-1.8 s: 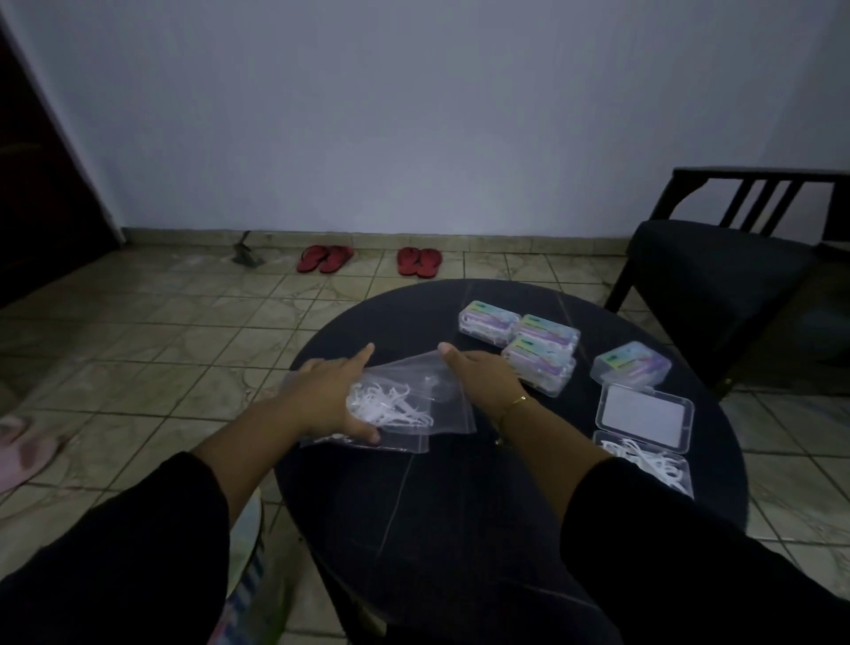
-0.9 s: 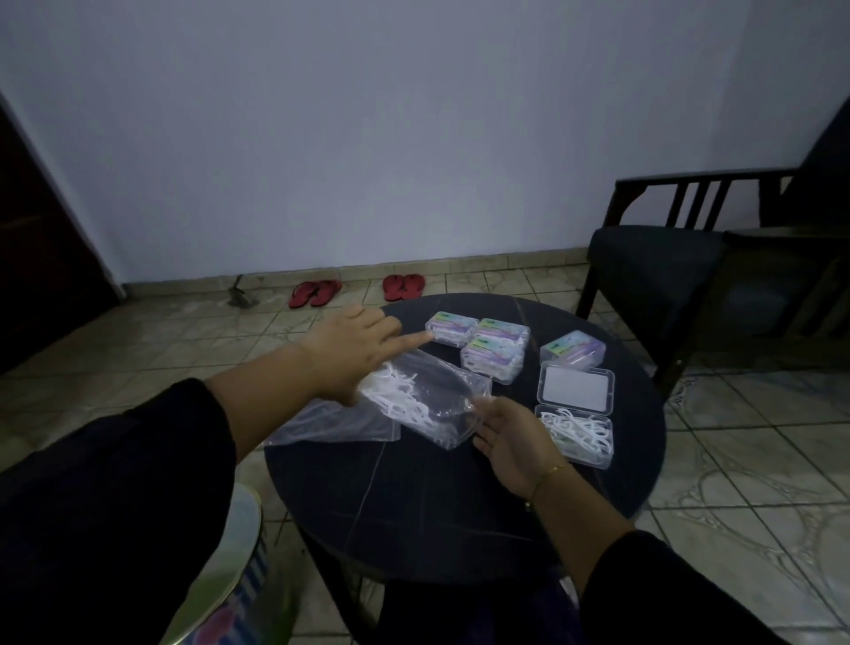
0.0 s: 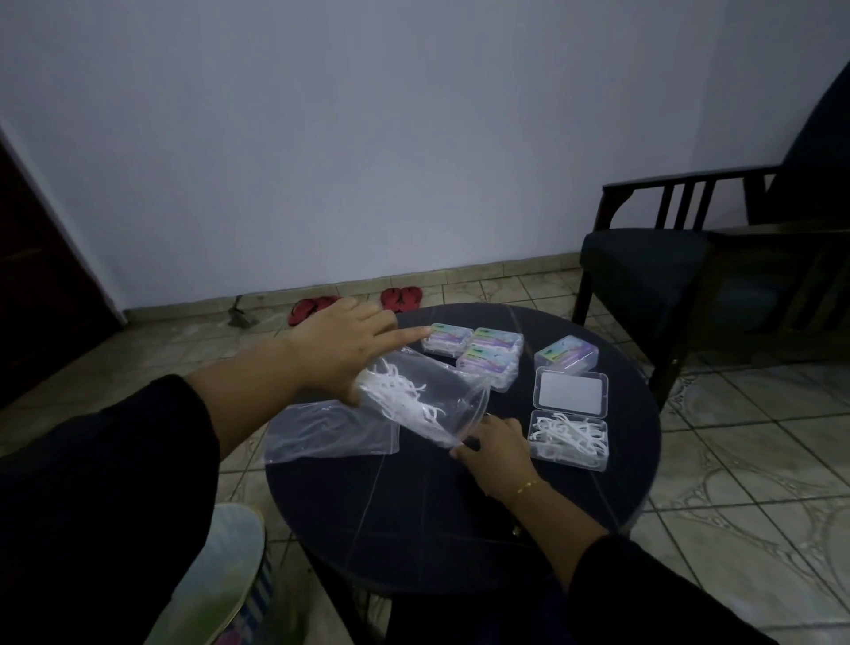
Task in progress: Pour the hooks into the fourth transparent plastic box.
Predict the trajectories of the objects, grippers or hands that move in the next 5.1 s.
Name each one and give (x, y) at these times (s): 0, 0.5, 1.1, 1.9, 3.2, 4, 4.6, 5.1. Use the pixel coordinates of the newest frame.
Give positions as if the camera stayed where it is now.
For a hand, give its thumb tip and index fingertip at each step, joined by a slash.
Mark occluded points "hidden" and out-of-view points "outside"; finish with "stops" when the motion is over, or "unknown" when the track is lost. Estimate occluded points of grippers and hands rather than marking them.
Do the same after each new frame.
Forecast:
clear zip bag: (422, 392) (430, 390) (425, 379) (412, 367) (429, 374) (428, 369) (431, 371) (435, 361)
bunch of white floss picks: (400, 396) (434, 418) (437, 415) (450, 424) (463, 440) (470, 443) (473, 445) (466, 448)
left hand: (375, 403)/(427, 321) (388, 384)/(403, 339) (386, 377)/(380, 337) (378, 365)/(371, 329) (372, 366)/(445, 316) (359, 343)/(439, 310) (375, 385)/(464, 332) (385, 356)/(457, 309)
right hand: (452, 442)/(454, 444) (446, 456)/(462, 418) (438, 443)/(458, 399) (469, 433)/(477, 420) (445, 405)/(450, 399) (492, 381)/(478, 385) (491, 381)/(474, 380) (443, 425)/(453, 423)

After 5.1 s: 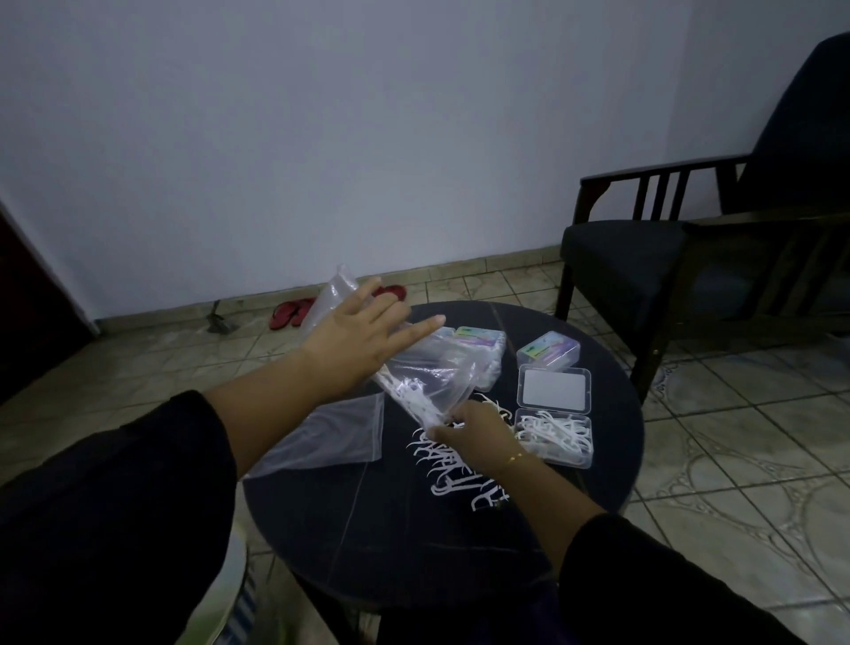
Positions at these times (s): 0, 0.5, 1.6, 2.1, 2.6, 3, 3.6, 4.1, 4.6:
clear zip bag: (412, 366) (415, 365) (426, 357) (431, 353) (380, 384) (327, 429) (320, 431) stops
bunch of white floss picks: (449, 452) (449, 455) (458, 462) (459, 460) (446, 467) (470, 434) (432, 455) (450, 446) (448, 445)
left hand: (362, 361)/(434, 310) (345, 344)/(429, 304) (356, 340)/(439, 300) (366, 321)/(447, 296) (330, 415)/(368, 328) (350, 434)/(346, 405) (376, 436)/(381, 405) (450, 476)/(444, 433) (452, 474)/(449, 451)
right hand: (424, 430)/(435, 426) (427, 432)/(441, 410) (422, 420)/(443, 436) (442, 428)/(475, 388) (409, 423)/(423, 412) (383, 450)/(406, 425) (446, 428)/(453, 412) (473, 466)/(481, 443) (477, 447)/(483, 453)

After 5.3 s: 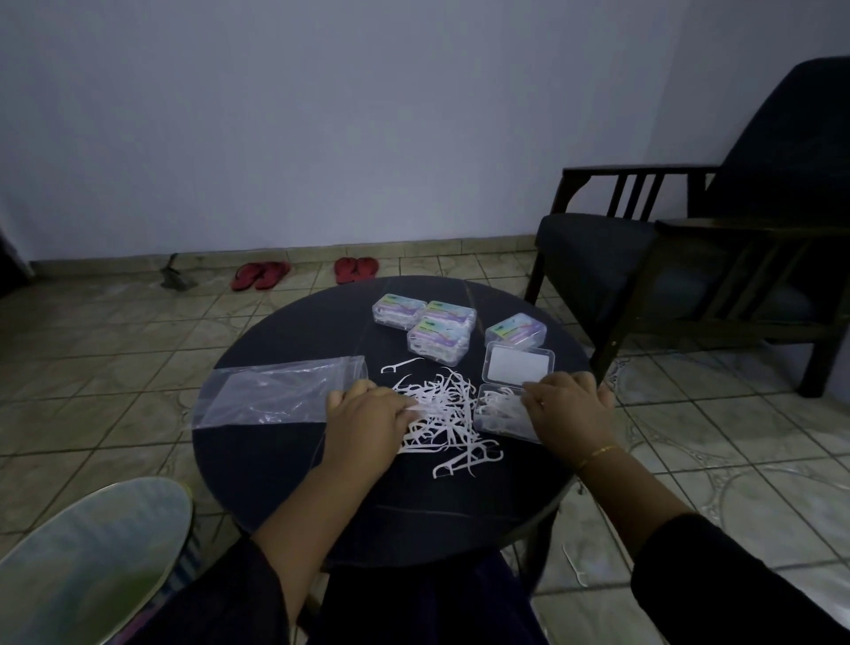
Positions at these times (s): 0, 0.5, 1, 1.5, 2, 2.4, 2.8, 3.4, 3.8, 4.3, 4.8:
left hand: (421, 403)/(421, 393) (498, 372)/(498, 368) (480, 387)/(475, 358) (494, 385)/(487, 357) (489, 387)/(481, 349) (478, 380)/(496, 362) (493, 382)/(493, 380) (473, 379)/(478, 359) (503, 404)/(515, 371) (498, 387)/(505, 371) (490, 375)/(498, 370)
right hand: (523, 386)/(520, 381) (555, 380)/(546, 368) (534, 399)/(536, 377) (529, 394)/(540, 393) (509, 407)/(523, 377) (516, 397)/(526, 375) (519, 393)/(524, 375) (510, 386)/(510, 370) (530, 398)/(527, 375) (551, 395)/(543, 384) (559, 387)/(546, 380)

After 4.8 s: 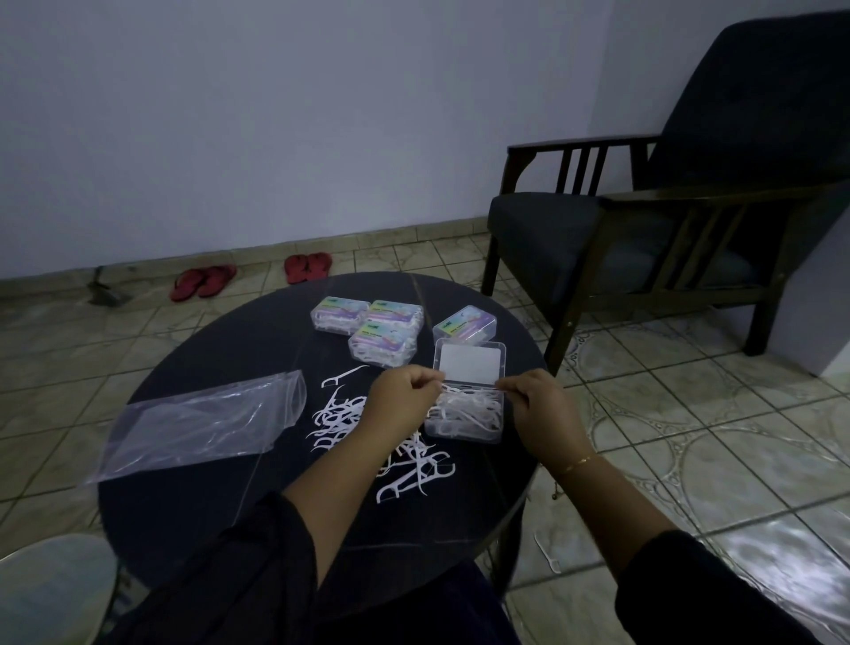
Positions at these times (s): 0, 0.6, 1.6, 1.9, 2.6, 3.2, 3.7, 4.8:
left hand: (436, 380)/(445, 374) (438, 375)/(444, 375) (480, 419)/(443, 402) (426, 404)/(431, 394) (438, 404)/(440, 394) (464, 382)/(471, 371) (444, 391)/(442, 360) (449, 389)/(463, 375)
right hand: (509, 386)/(496, 379) (510, 374)/(497, 368) (498, 376)/(487, 367) (478, 387)/(471, 377) (447, 405)/(447, 376) (455, 377)/(462, 361) (487, 393)/(485, 374) (478, 405)/(476, 377)

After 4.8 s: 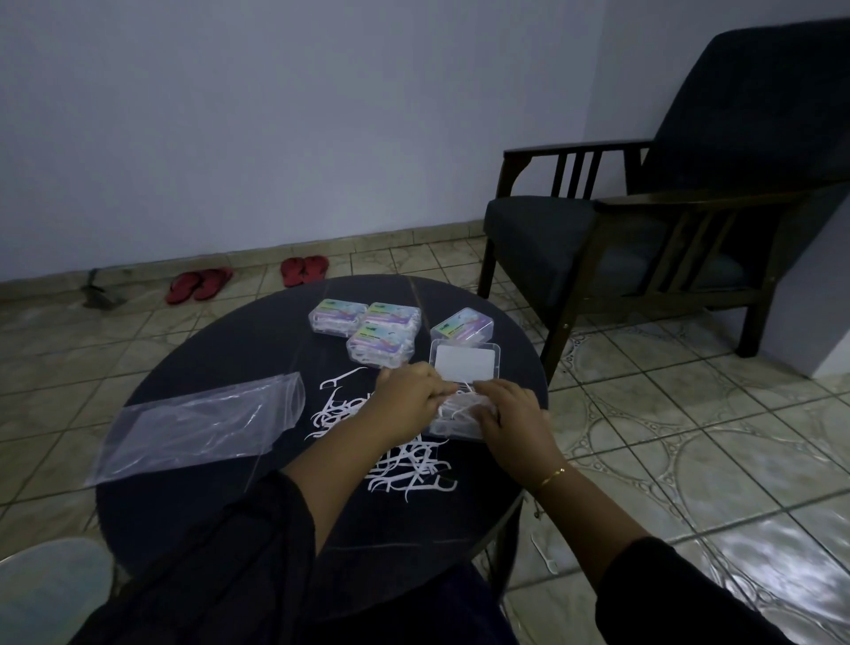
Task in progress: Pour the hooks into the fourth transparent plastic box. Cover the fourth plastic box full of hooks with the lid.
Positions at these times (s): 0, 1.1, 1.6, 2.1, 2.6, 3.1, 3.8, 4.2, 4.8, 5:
clear plastic box with labelled lid: (464, 392) (460, 393) (460, 392) (462, 390) (461, 391) (457, 392) (449, 403) (454, 399) (460, 378) (460, 372)
left hand: (446, 390)/(461, 377) (426, 382)/(435, 369) (460, 401)/(448, 374) (447, 405)/(455, 376) (419, 398)/(415, 372) (457, 413)/(421, 372) (441, 417)/(412, 358) (438, 400)/(436, 369) (438, 381)/(457, 357) (442, 374)/(456, 355)
right hand: (476, 406)/(473, 378) (487, 397)/(470, 382) (470, 404)/(475, 371) (473, 402)/(464, 365) (457, 398)/(471, 361) (476, 385)/(504, 339) (468, 407)/(460, 390) (476, 404)/(464, 384) (476, 360)/(459, 315) (474, 353)/(447, 326)

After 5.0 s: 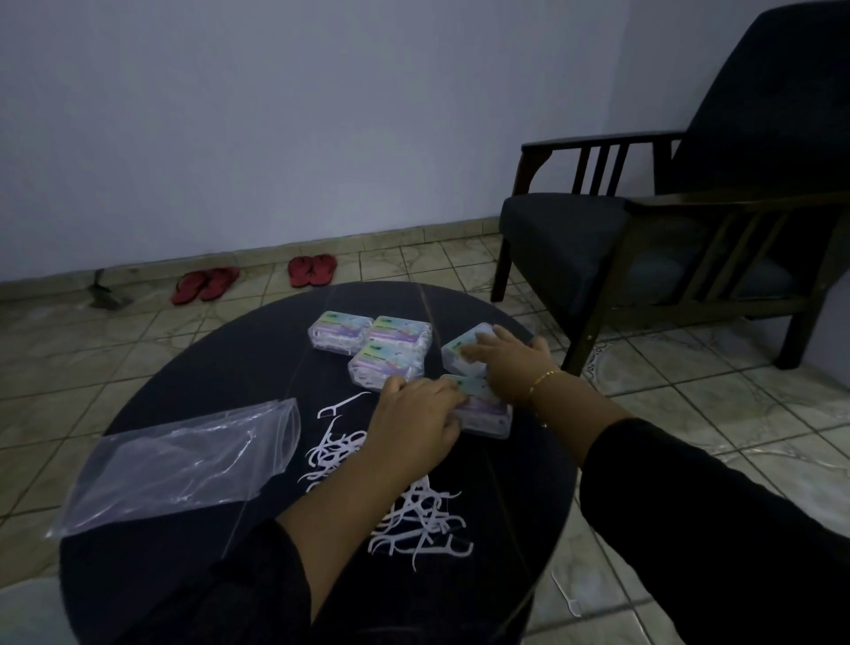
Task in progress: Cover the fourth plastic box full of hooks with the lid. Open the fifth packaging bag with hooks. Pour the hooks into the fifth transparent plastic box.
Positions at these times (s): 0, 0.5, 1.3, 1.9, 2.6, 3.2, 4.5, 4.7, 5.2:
clear plastic box with labelled lid: (477, 406) (478, 365) (466, 353) stops
clear plastic box with labelled lid: (470, 348) (518, 347) (465, 428) (477, 437) (475, 413) stops
bunch of white floss picks: (385, 489) (385, 489) (385, 489) (385, 489) (385, 489) (389, 477) (386, 450) (385, 447) (345, 456)
left hand: (456, 406)/(472, 382) (473, 374)/(463, 355) (464, 439)/(441, 370) (478, 450)/(434, 372) (478, 451)/(436, 373) (392, 511)/(384, 448) (401, 487)/(381, 420) (405, 458)/(401, 406) (444, 426)/(438, 409)
right hand: (491, 377)/(461, 344) (515, 362)/(522, 338) (464, 443)/(457, 409) (469, 458)/(457, 428) (493, 386)/(490, 337) (413, 542)/(417, 458) (477, 420)/(485, 443) (494, 411)/(506, 436) (485, 424)/(493, 423)

